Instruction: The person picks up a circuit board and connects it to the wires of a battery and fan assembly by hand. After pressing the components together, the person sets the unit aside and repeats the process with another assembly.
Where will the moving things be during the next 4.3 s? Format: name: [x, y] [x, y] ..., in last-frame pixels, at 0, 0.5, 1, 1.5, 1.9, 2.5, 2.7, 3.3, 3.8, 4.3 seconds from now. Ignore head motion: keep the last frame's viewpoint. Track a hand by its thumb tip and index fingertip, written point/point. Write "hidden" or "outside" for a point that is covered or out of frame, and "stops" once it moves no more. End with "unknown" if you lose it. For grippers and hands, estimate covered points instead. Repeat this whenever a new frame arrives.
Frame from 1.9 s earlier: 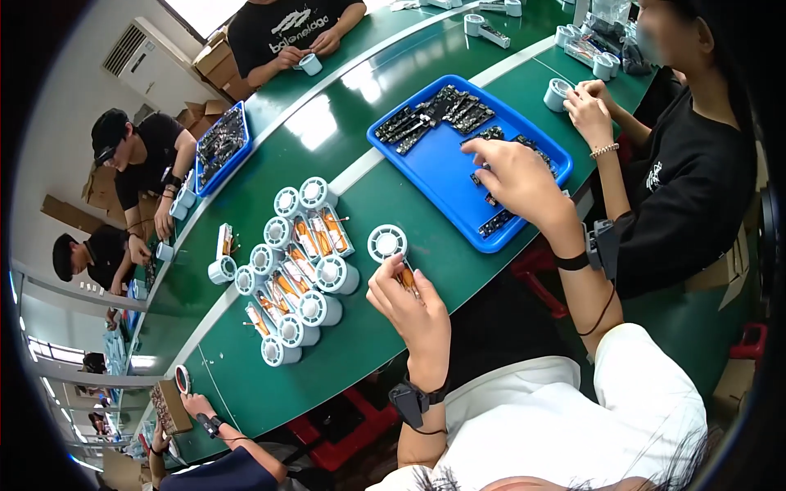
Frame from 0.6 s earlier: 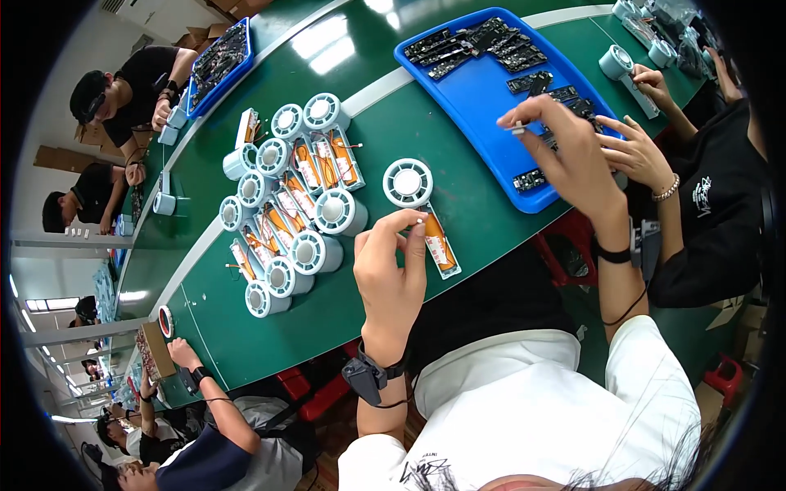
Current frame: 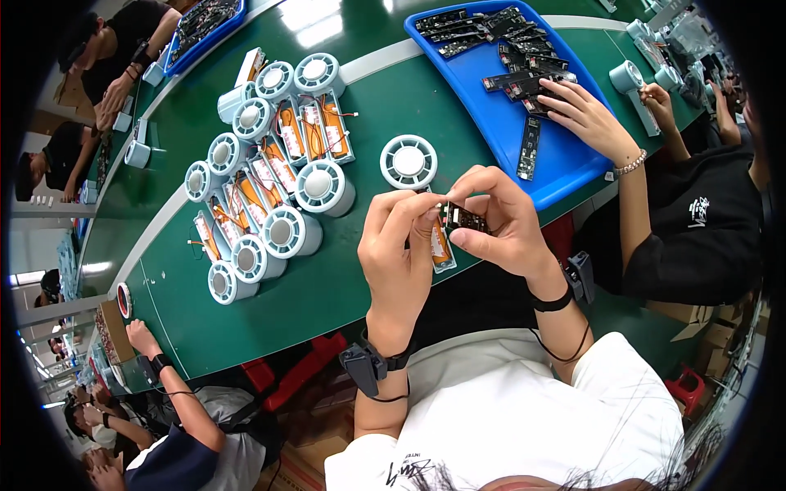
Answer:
black circuit board: [464, 218] [469, 218] [457, 210] [452, 212] [477, 223] [483, 220] [484, 220] [482, 215] [487, 217] [464, 225]
light blue fan assembly with battery and wires: [325, 98] [325, 98] [325, 98] [325, 98] [325, 98] [325, 98] [377, 140] [380, 113] [363, 120] [347, 107]
light blue fan assembly with battery and wires: [282, 104] [282, 104] [282, 104] [282, 104] [282, 104] [327, 87] [332, 93] [334, 95] [308, 114] [297, 116]
left hand: [432, 204]/[431, 197] [434, 213]/[435, 201] [433, 212]/[436, 198] [434, 218]/[433, 206] [445, 216]/[448, 206] [448, 212]/[449, 201] [446, 212]/[448, 202] [446, 208]/[446, 198] [445, 211]/[446, 200] [431, 214]/[429, 201]
right hand: [451, 232]/[449, 193] [451, 237]/[454, 200] [454, 219]/[454, 211] [443, 215]/[450, 202] [351, 91]/[359, 73] [326, 88]/[338, 41] [317, 89]/[344, 49] [343, 95]/[365, 45] [311, 110]/[295, 69] [452, 237]/[446, 167]

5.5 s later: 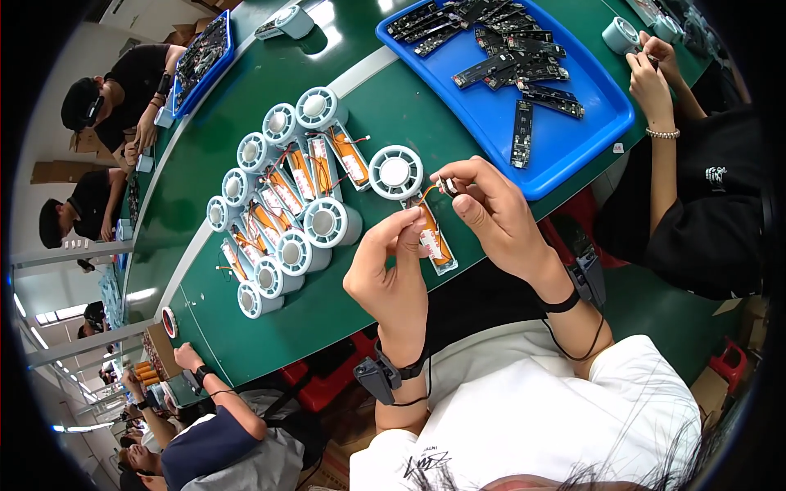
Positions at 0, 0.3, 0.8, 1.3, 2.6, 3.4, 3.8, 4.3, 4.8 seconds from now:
black circuit board: [452, 188] [451, 189] [454, 213] [456, 192] hidden [466, 190] [455, 190] [464, 134] [470, 78]
left hand: [412, 219]/[407, 209] [418, 221]/[415, 209] [430, 222]/[416, 218] [435, 228]/[418, 218] [428, 198]/[423, 205] [425, 198]/[421, 197] [431, 199]/[426, 197] [412, 204]/[409, 198] [414, 201]/[415, 202]
right hand: [451, 197]/[439, 178] [448, 204]/[438, 182] [441, 233]/[430, 197] [452, 203]/[434, 180] [429, 190]/[429, 190] [472, 162]/[448, 163] [452, 191]/[438, 186] [426, 211]/[419, 193] [516, 78]/[495, 62]

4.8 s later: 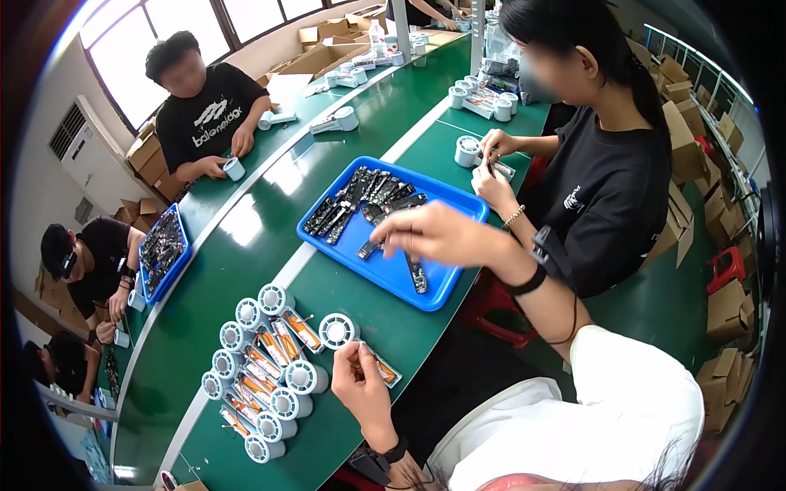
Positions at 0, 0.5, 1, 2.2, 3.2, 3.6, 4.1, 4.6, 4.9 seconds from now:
left hand: [361, 345]/[363, 346] [362, 348]/[362, 343] [347, 359]/[342, 354] [359, 372]/[358, 373] [366, 364]/[355, 370] [364, 360]/[354, 371] [364, 365]/[357, 370] stops
right hand: [397, 236]/[382, 230] [367, 329]/[345, 301] [365, 358]/[355, 341] [368, 365]/[360, 361] [373, 359]/[365, 356] stops

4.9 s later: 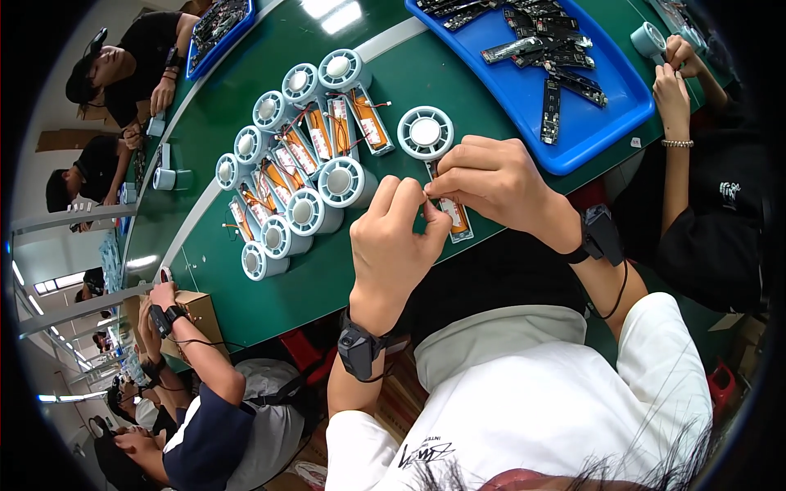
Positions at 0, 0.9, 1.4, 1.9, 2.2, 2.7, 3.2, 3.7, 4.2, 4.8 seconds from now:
black circuit board: [550, 112] [550, 112] [550, 112] [550, 112] [550, 112] [550, 112] [550, 112] [524, 91] [498, 183] [502, 212]
light blue fan assembly with battery and wires: [436, 162] [438, 163] [425, 163] [441, 162] [434, 159] [440, 161] [438, 164] [438, 164] [446, 182] [448, 181]
left hand: [427, 202]/[415, 206] [421, 203]/[420, 204] [414, 203]/[409, 201] [413, 204]/[408, 199] [404, 215]/[399, 204] [408, 214]/[399, 198] [430, 202]/[437, 180] [450, 196]/[452, 183] [458, 206]/[455, 194] [466, 204]/[462, 195]
right hand: [438, 196]/[436, 186] [442, 201]/[438, 190] [431, 198]/[430, 184] [442, 200]/[442, 190] [433, 193]/[436, 182] [446, 187]/[447, 176] [553, 121]/[560, 108] [521, 112]/[539, 99] [483, 197]/[497, 157] [479, 233]/[483, 194]

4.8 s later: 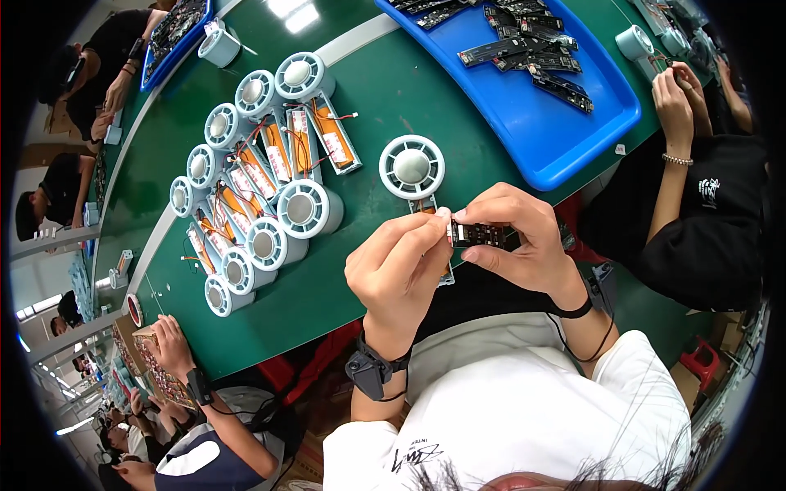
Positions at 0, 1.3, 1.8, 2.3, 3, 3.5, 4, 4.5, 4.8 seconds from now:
black circuit board: [483, 234] [479, 229] [468, 231] [479, 211] [474, 210] [467, 217] stops
left hand: [442, 225]/[439, 218] [445, 227]/[444, 215] [452, 228]/[447, 218] [414, 243]/[395, 223] [441, 227]/[428, 215] [438, 231]/[429, 224] [441, 234]/[437, 229] [434, 230]/[430, 229] [432, 228]/[433, 224]
right hand: [458, 258]/[462, 216] [473, 248]/[473, 219] [474, 241]/[480, 228] [483, 219]/[482, 216] [474, 224]/[471, 193] [461, 238]/[455, 202] [468, 236]/[460, 203] [465, 236]/[455, 205] [465, 237]/[454, 210]

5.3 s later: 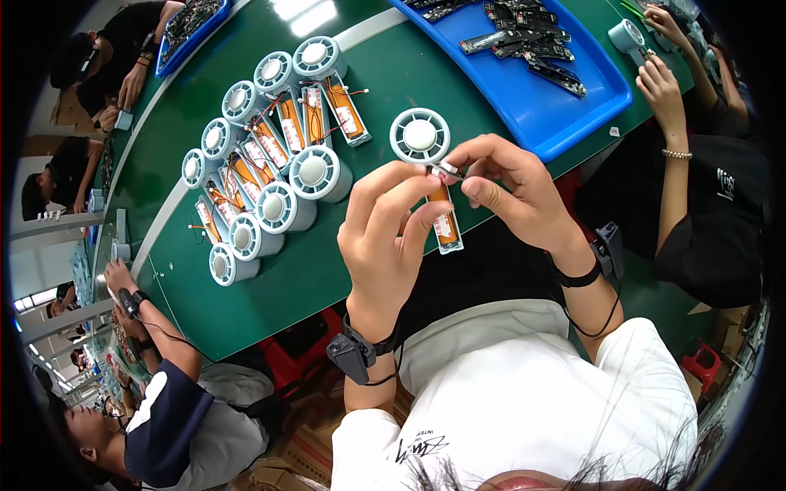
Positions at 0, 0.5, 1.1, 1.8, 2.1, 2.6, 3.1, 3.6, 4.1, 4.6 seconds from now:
black circuit board: [459, 177] [479, 179] [465, 189] [446, 200] [473, 184] [474, 181] [482, 168] [469, 184] stops
left hand: [437, 198]/[432, 187] [446, 208]/[432, 200] [428, 232]/[420, 221] [421, 223]/[418, 214] [427, 207]/[424, 198] [436, 198]/[435, 187] [442, 190]/[438, 182] [448, 195]/[442, 186] [447, 197]/[448, 189] [456, 196]/[454, 187]
right hand: [461, 185]/[449, 165] [454, 186]/[444, 164] [440, 218]/[427, 184] [436, 210]/[437, 185] [448, 199]/[455, 168] [444, 199]/[450, 161] [453, 182]/[456, 152] [471, 183]/[458, 174] [468, 191]/[471, 179] [468, 192]/[474, 185]

